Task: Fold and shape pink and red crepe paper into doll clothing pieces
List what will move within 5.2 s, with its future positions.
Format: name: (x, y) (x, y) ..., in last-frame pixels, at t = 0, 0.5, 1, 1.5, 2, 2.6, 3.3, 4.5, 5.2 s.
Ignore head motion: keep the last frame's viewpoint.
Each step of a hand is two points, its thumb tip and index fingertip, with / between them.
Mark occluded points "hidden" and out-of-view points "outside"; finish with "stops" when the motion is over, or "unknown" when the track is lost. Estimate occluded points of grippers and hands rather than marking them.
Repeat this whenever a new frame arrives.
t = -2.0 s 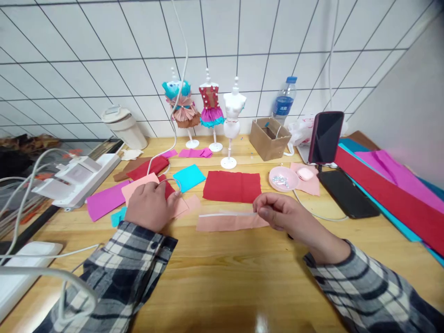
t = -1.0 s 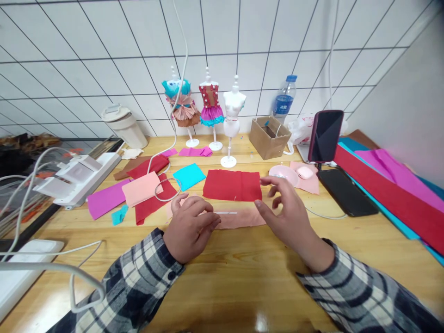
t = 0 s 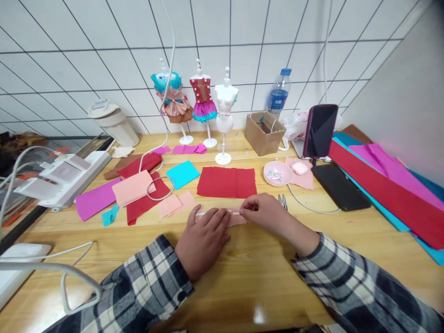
white double-sided tape strip: (232, 213) (233, 211) (232, 211) (233, 211) (235, 210) (236, 210) (242, 208) (237, 209) (235, 215)
left hand: (229, 231)/(232, 216) (231, 236)/(233, 216) (231, 236)/(233, 216) (232, 236)/(234, 213) (234, 240)/(234, 215) (232, 241)/(232, 214) (231, 244)/(230, 214) (227, 236)/(229, 214) (219, 223)/(225, 221)
right hand: (243, 212)/(243, 218) (237, 208)/(241, 214) (238, 207)/(242, 213) (238, 207)/(242, 212) (242, 204)/(247, 207) (247, 206)/(249, 207) (248, 216)/(240, 212) (261, 215)/(252, 208) (253, 211)/(250, 203)

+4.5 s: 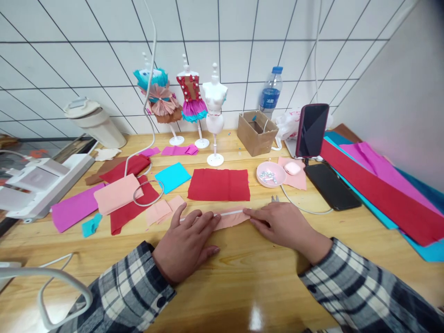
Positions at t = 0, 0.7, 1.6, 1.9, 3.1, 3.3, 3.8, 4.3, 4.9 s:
long pink crepe paper strip: (228, 221) (227, 227) (230, 225) (227, 232) (222, 233) (223, 233) (223, 238) (224, 238) (226, 235)
black thread snips: (275, 200) (275, 200) (275, 200) (280, 221) (233, 220) stops
left hand: (219, 243)/(221, 218) (211, 230)/(218, 226) (231, 221)/(225, 224) (232, 224)/(225, 231) (228, 219)/(223, 226) (229, 218)/(222, 227) (232, 222)/(227, 231) stops
right hand: (255, 219)/(245, 211) (247, 215)/(243, 206) (271, 199)/(280, 209) (276, 216)/(284, 220) (238, 219)/(241, 229) (240, 217)/(243, 228) (237, 221)/(241, 231) stops

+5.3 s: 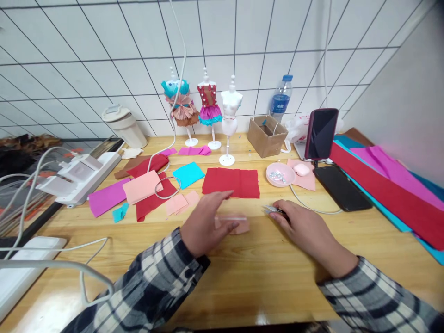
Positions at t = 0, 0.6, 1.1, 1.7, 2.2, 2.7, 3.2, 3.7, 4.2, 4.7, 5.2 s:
long pink crepe paper strip: (234, 226) (211, 225) (211, 225) (211, 225) (216, 222) (224, 228) (227, 234) (231, 226) (232, 223) (231, 222) (231, 233)
white double-sided tape strip: (234, 218) (210, 216) (210, 216) (210, 216) (214, 214) (220, 218) (226, 224) (230, 217) (230, 215) (225, 215) hidden
left hand: (238, 222)/(235, 196) (202, 202)/(206, 195) (205, 198)/(208, 187) (201, 198)/(204, 183) (199, 224)/(193, 213) (209, 223)/(211, 199) (213, 228)/(207, 230) (214, 224)/(208, 228) (213, 220)/(210, 221) (213, 219)/(208, 223) (229, 226)/(228, 233)
right hand: (271, 213)/(274, 212) (228, 199)/(225, 200) (224, 197)/(218, 199) (255, 197)/(252, 197) (245, 216)/(237, 210) (238, 224)/(242, 223) (249, 232)/(237, 206) (253, 218)/(242, 201) (257, 215)/(244, 202) (256, 208)/(249, 194) (230, 225)/(227, 223)

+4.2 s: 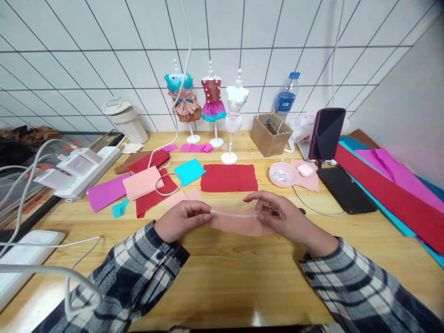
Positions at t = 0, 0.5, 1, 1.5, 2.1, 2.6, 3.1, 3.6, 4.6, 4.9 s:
long pink crepe paper strip: (234, 223) (233, 222) (233, 233) (230, 231) (230, 235) (229, 235) (229, 235) (232, 234) (232, 238) (232, 238)
left hand: (215, 219)/(212, 220) (215, 218)/(209, 222) (231, 226)/(230, 233) (230, 226)/(227, 233) (229, 225)/(225, 233) (231, 224)/(226, 232) (227, 225)/(228, 230) (228, 224)/(230, 228) (227, 226)/(225, 232) (228, 227)/(225, 234)
right hand: (259, 216)/(247, 202) (259, 209)/(252, 194) (232, 225)/(230, 223) (233, 227)/(229, 225) (231, 224)/(229, 225) (231, 224)/(227, 223) (231, 225)/(224, 221) (231, 223)/(226, 221) (231, 227)/(229, 226) (232, 227)/(230, 229)

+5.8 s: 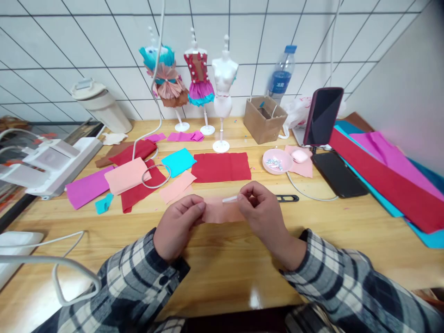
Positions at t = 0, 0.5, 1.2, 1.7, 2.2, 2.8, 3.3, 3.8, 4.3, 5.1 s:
long pink crepe paper strip: (222, 212) (182, 192) (182, 205) (185, 212) (192, 215) (197, 220) (225, 225) (231, 222) (222, 221) (223, 224)
white double-sided tape strip: (230, 199) (234, 186) hidden hidden (275, 106) (268, 106) stops
bare white mini mannequin: (223, 102) (223, 102) (223, 102) (223, 102) (244, 103) (222, 137) stops
left hand: (207, 204)/(204, 209) (156, 194)/(170, 173) (156, 198)/(181, 185) (162, 203)/(174, 195) (172, 205)/(184, 199) (176, 207)/(190, 201) (195, 219)/(189, 227) (207, 238)/(214, 228) (201, 231)/(211, 225) (202, 228)/(207, 225)
right hand: (238, 200)/(243, 202) (257, 182)/(262, 187) (257, 98)/(244, 92) (249, 93)/(238, 96) (279, 71)/(268, 72) (219, 191)/(202, 181) (251, 233)/(236, 206) (257, 223)/(244, 193) (240, 239)/(238, 229) (247, 232)/(243, 230)

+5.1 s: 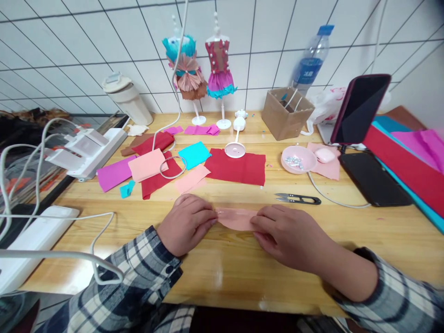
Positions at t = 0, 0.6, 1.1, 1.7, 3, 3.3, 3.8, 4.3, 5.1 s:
long pink crepe paper strip: (235, 219) (245, 222) (238, 214) (231, 213) (234, 206) (234, 204) (234, 200) (235, 198) (241, 197)
left hand: (214, 221)/(218, 219) (232, 214)/(234, 199) (218, 231)/(220, 218) (214, 210)/(219, 207) (215, 202)/(213, 206) (216, 199)/(213, 204) (218, 195)/(213, 201) (220, 192)/(213, 197) (245, 241)/(235, 195)
right hand: (260, 230)/(256, 227) (272, 219)/(271, 220) (269, 215)/(259, 208) (254, 223)/(248, 218) (255, 210)/(260, 218) (255, 209)/(260, 215) (254, 204)/(261, 211) (254, 201)/(259, 207) (253, 199)/(257, 206)

